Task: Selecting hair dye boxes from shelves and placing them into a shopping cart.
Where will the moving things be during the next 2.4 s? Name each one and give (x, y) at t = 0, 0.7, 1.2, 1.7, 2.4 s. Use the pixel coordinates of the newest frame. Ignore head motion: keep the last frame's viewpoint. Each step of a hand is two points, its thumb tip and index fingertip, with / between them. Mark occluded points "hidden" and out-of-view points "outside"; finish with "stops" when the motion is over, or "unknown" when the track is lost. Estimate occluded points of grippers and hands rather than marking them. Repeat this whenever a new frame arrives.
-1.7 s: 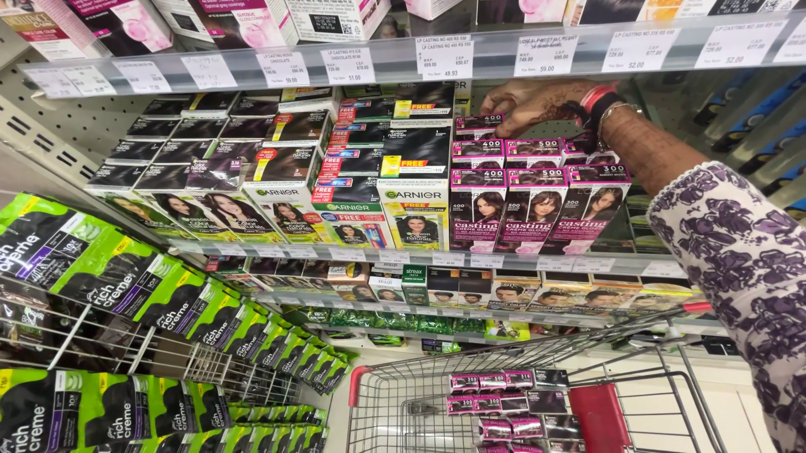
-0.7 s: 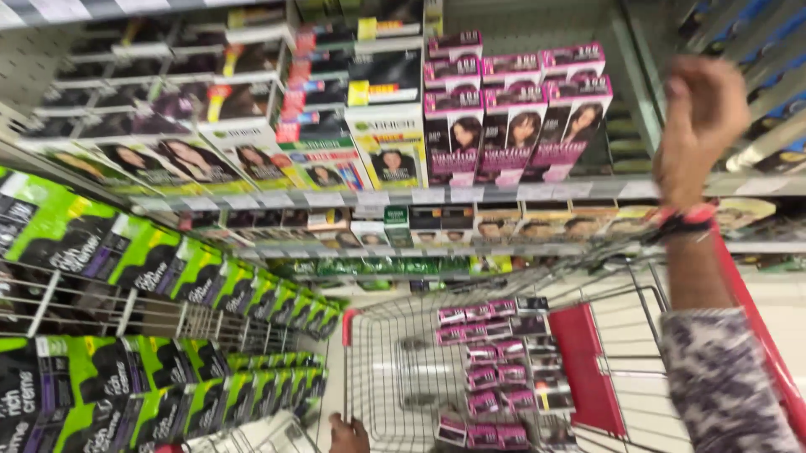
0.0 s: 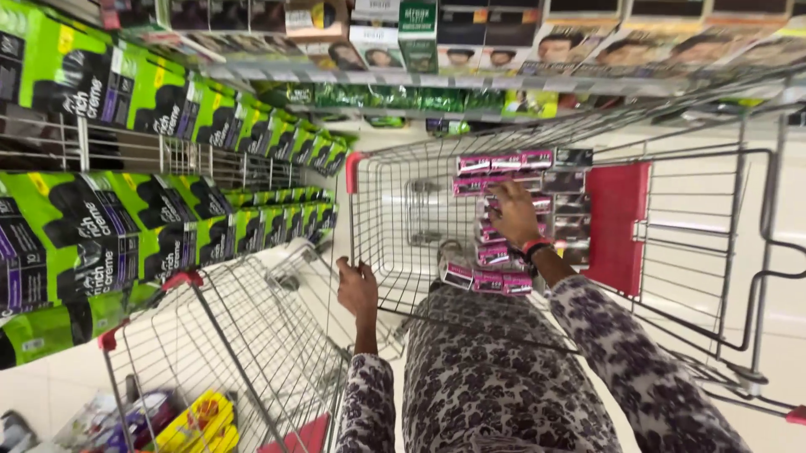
pink Casting hair dye box: (470, 186) (461, 187) (448, 199) (497, 206) outside
right hand: (492, 210)/(491, 188) (482, 198)/(476, 176) (464, 205)/(473, 182) (519, 174)/(514, 164) (725, 72)/(739, 33)

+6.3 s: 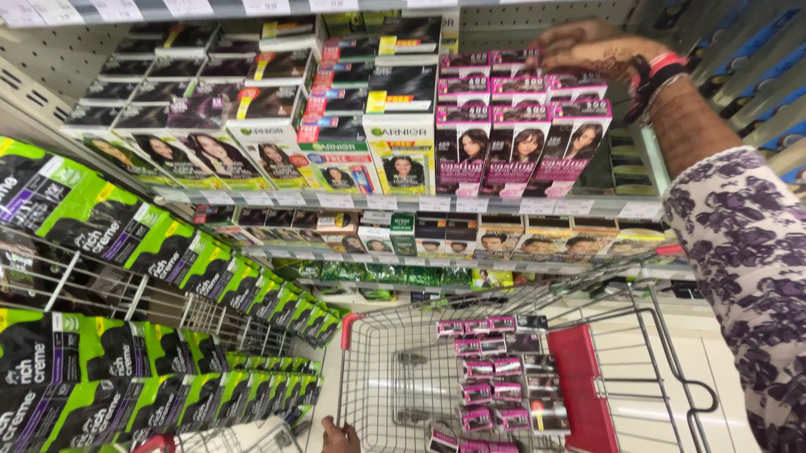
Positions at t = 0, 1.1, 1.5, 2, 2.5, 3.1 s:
pink Casting hair dye box: (450, 328) (450, 328) (446, 330) (436, 343) (440, 356) (496, 313)
right hand: (543, 66)/(535, 49) (483, 344)/(471, 327) (450, 343)/(454, 319) (441, 357)/(442, 334) (455, 346)/(451, 337) (513, 297)/(507, 291)

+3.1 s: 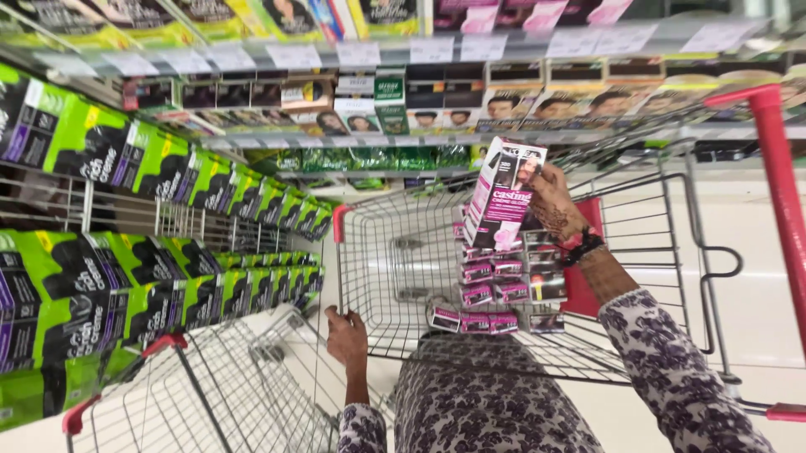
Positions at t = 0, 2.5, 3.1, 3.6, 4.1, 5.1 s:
pink Casting hair dye box: (504, 195) outside hidden hidden hidden hidden
white, purple and orange Casting hair dye box: (445, 320) (445, 320) (445, 320) (445, 320) (442, 316) (473, 252)
right hand: (523, 174)/(515, 169) outside (552, 153)/(556, 148) (459, 276)/(458, 263) (447, 339)/(433, 306) (496, 242)/(492, 230)

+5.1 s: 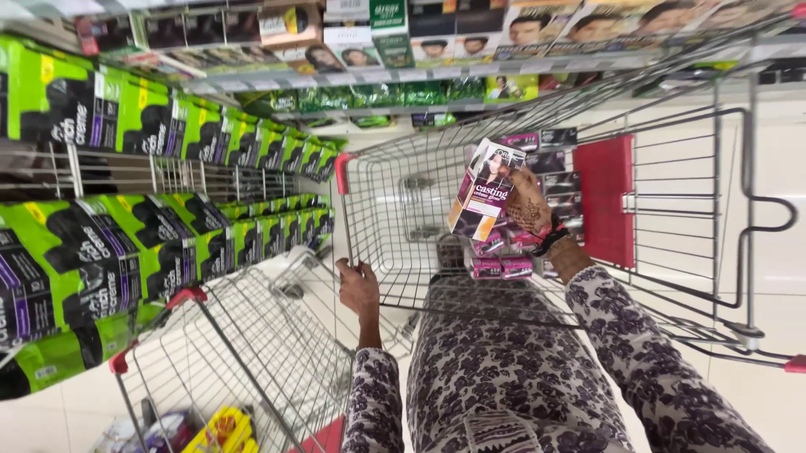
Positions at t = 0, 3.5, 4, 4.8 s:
white, purple and orange Casting hair dye box: (486, 191) outside outside hidden
right hand: (512, 179)/(509, 165) outside outside outside

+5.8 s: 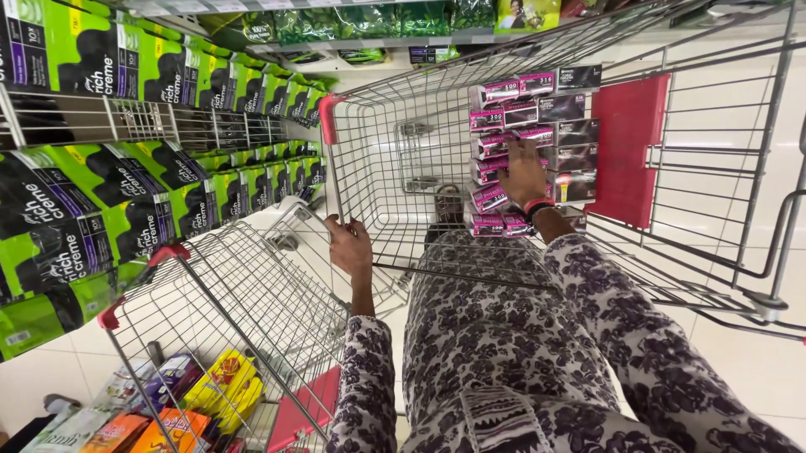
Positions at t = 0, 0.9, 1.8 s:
pink Casting hair dye box: (492, 145) (489, 160) (551, 126)
right hand: (499, 172)/(507, 137) (489, 178)/(494, 145) (577, 101)/(570, 99)

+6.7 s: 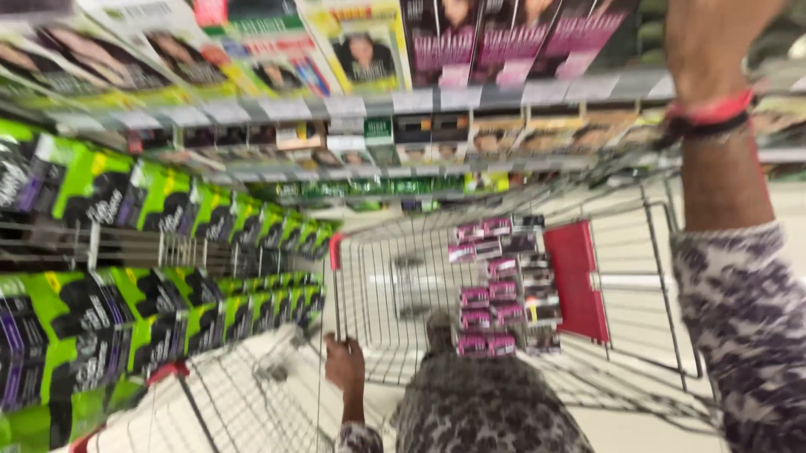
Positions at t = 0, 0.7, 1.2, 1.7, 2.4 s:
pink Casting hair dye box: (462, 253) (462, 253) (465, 262) (463, 266) (501, 250)

